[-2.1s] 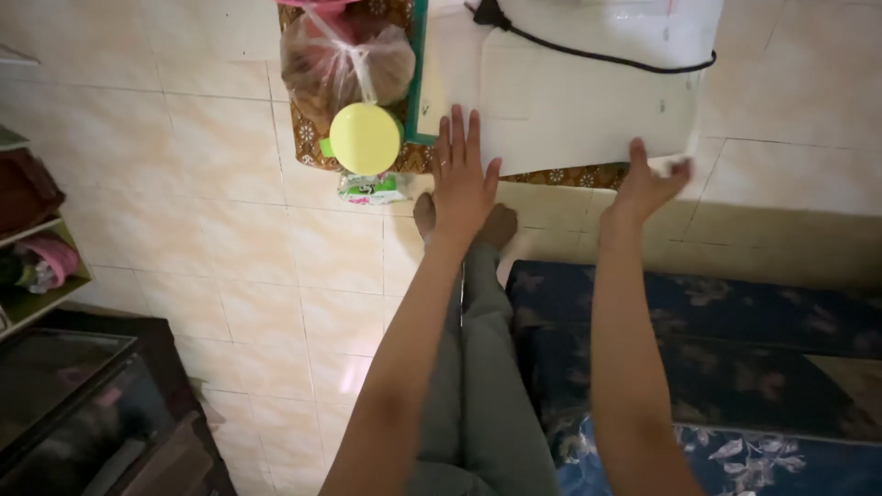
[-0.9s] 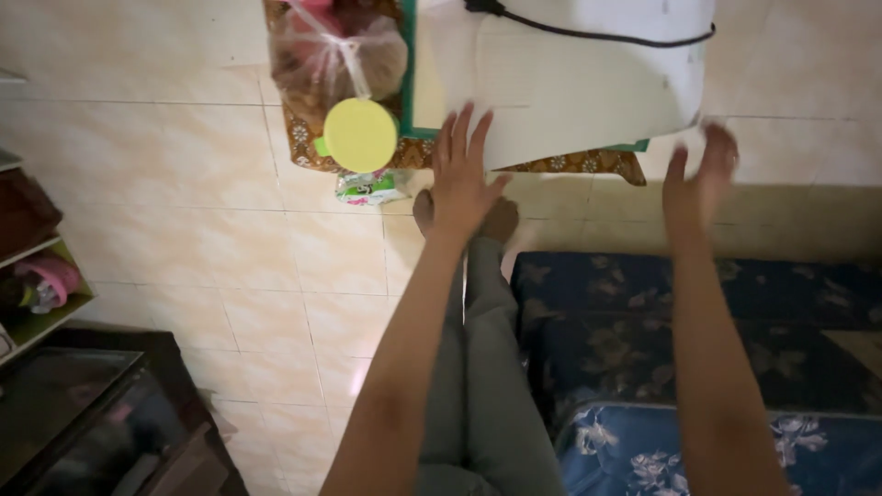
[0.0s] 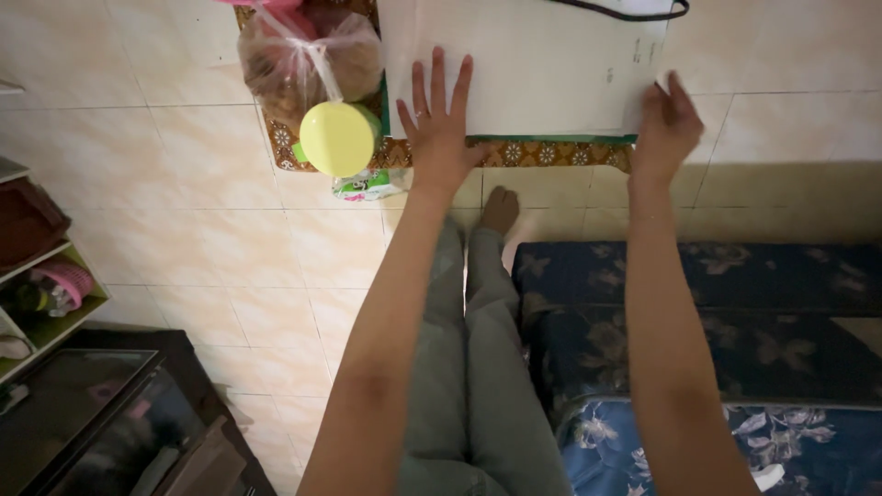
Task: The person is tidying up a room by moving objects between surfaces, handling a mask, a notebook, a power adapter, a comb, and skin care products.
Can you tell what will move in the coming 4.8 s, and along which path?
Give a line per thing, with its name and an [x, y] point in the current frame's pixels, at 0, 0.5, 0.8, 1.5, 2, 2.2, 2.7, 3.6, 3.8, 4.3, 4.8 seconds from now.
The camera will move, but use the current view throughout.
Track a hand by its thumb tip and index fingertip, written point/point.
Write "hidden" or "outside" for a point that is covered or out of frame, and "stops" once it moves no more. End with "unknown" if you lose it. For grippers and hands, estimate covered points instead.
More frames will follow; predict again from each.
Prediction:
left hand: [490, 151]/[468, 58] [485, 142]/[483, 78] [481, 132]/[472, 81] outside outside outside [503, 61]/[487, 7] [213, 75]/[187, 66] outside outside outside
right hand: [653, 88]/[668, 74] [633, 102]/[657, 81] [641, 54]/[676, 26] outside outside outside [581, 9]/[579, 18] [386, 74]/[366, 28] outside outside outside

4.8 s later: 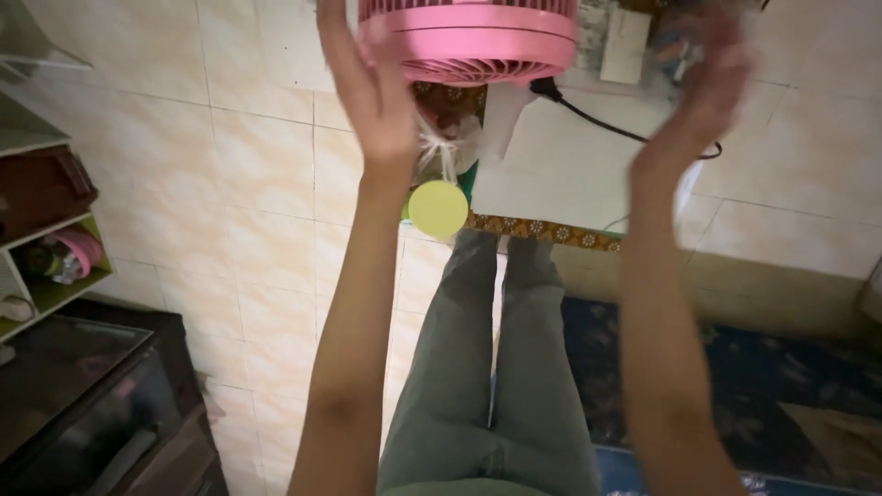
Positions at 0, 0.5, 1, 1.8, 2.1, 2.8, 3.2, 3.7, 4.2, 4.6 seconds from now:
left hand: [381, 36]/outside outside outside outside outside [394, 213]/[393, 202] [410, 210]/[398, 190] [479, 275]/[471, 258] [598, 351]/[600, 343] outside
right hand: [734, 66]/[736, 17] outside outside outside outside [422, 248]/[460, 193] [438, 247]/[471, 199] [516, 251]/[571, 223] [675, 434]/[727, 443] outside

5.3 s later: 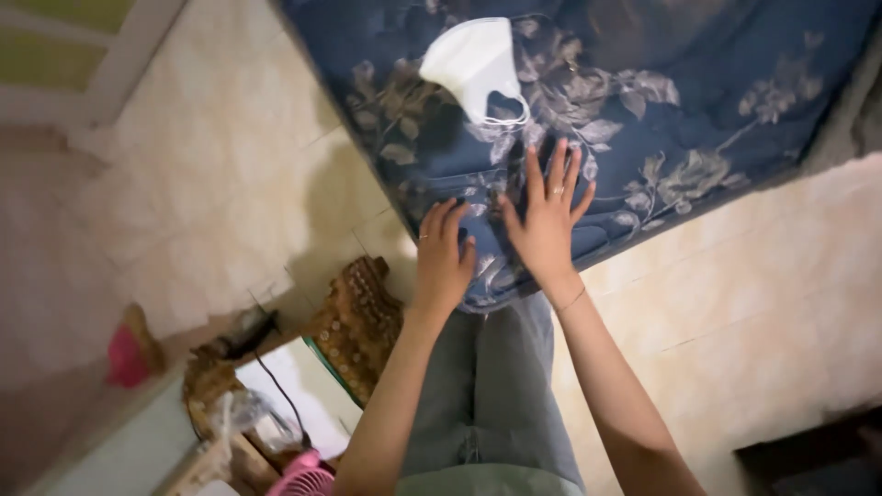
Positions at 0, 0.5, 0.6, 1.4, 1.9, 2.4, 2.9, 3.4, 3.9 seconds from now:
white face mask: [473, 63] [473, 52] [467, 52] [395, 130] [325, 362] [309, 394] [304, 393] [317, 381] [313, 423]
left hand: [469, 239]/[464, 204] [511, 109]/[492, 59] [505, 101]/[485, 58] [385, 143]/[374, 142] [325, 381]/[327, 374] [316, 404]/[310, 407] [312, 409]/[294, 414] [331, 394]/[327, 403] [324, 437]/[313, 445]
right hand: [503, 197]/[536, 146] [547, 98]/[582, 49] [555, 91]/[578, 58] [437, 109]/[437, 89] [328, 359]/[324, 351] [317, 412]/[315, 406] [302, 399]/[300, 392] [324, 374]/[321, 368] [314, 410]/[311, 404]

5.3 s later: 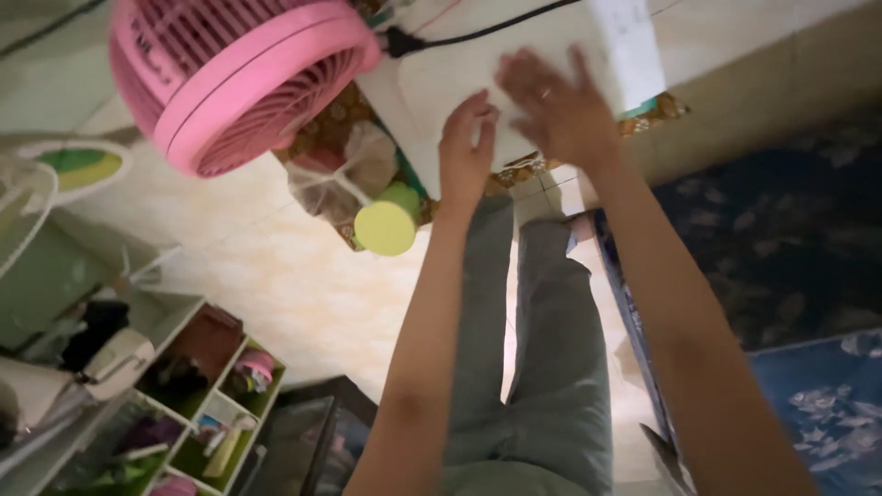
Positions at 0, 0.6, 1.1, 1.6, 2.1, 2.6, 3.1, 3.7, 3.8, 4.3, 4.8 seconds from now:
white face mask: [475, 121] [500, 124] [471, 117] [471, 117] [471, 117] [471, 117] hidden hidden hidden hidden hidden
left hand: [490, 118]/[483, 94] [493, 124]/[489, 101] [566, 84]/[568, 79] [561, 76]/[562, 79] [639, 132]/[639, 128] [721, 289]/[720, 286] outside outside outside outside outside
right hand: [536, 96]/[554, 33] [667, 14]/outside unknown

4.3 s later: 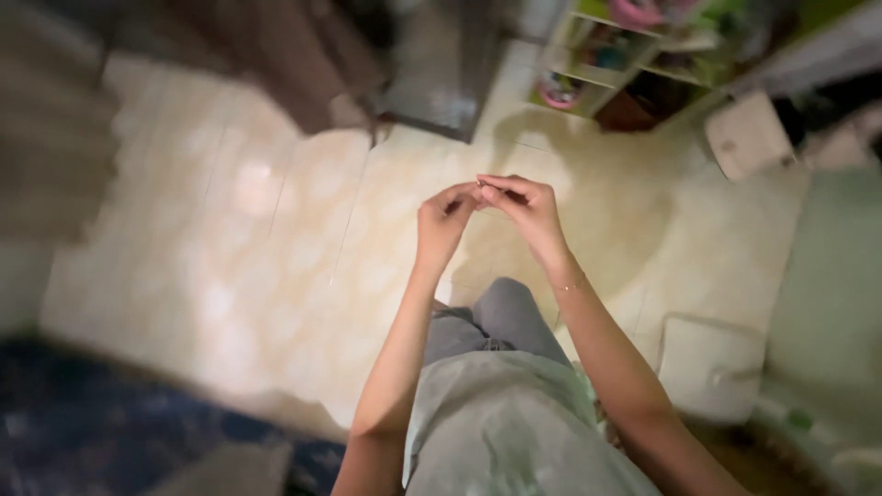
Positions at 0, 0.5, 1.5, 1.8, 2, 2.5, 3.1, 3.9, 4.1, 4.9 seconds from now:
tiny dark hair clip: [480, 183] [689, 53] outside outside outside outside hidden hidden hidden hidden
left hand: [472, 199]/[479, 185] [659, 78]/[658, 76] outside outside outside [655, 25]/outside [458, 178]/[427, 185] [366, 357]/[360, 369] [306, 364]/[303, 378] [172, 480]/outside
right hand: [489, 191]/[481, 180] [680, 71]/[678, 67] outside outside outside outside [476, 131]/[446, 114] [314, 335]/[289, 347] [247, 350]/[223, 365] [120, 477]/outside

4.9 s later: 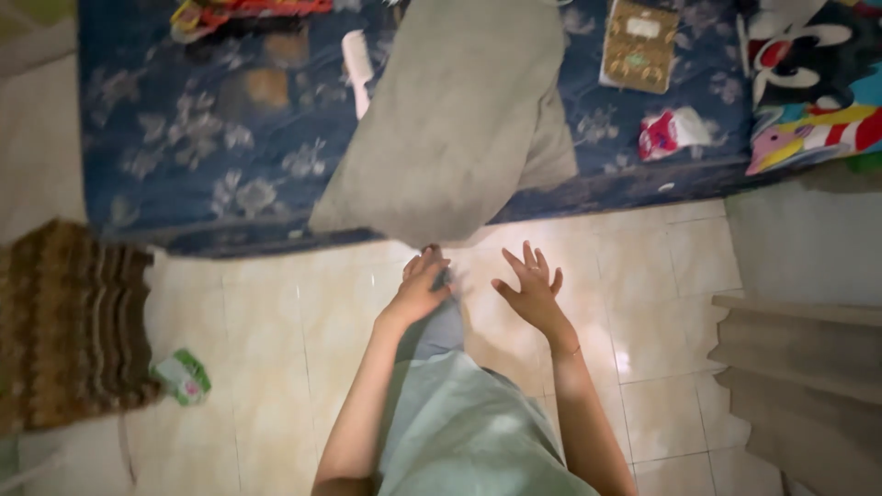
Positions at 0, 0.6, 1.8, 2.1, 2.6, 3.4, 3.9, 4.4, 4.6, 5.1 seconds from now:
brown batik-patterned notebook: [639, 45] [639, 45] [611, 48] [542, 60] [353, 236] [143, 316] [16, 274] outside outside outside
left hand: [450, 290]/[447, 262] [531, 103]/[537, 65] [588, 41]/[582, 48] [520, 69]/[511, 74] [352, 267]/[331, 277] [158, 348]/[133, 371] [19, 305]/[12, 320] outside outside outside
right hand: [493, 287]/[503, 254] [594, 122]/[625, 100] [649, 26]/[647, 25] [577, 17]/[569, 16] [363, 203]/[344, 183] [146, 281]/[123, 275] [17, 244]/[0, 235] outside outside outside

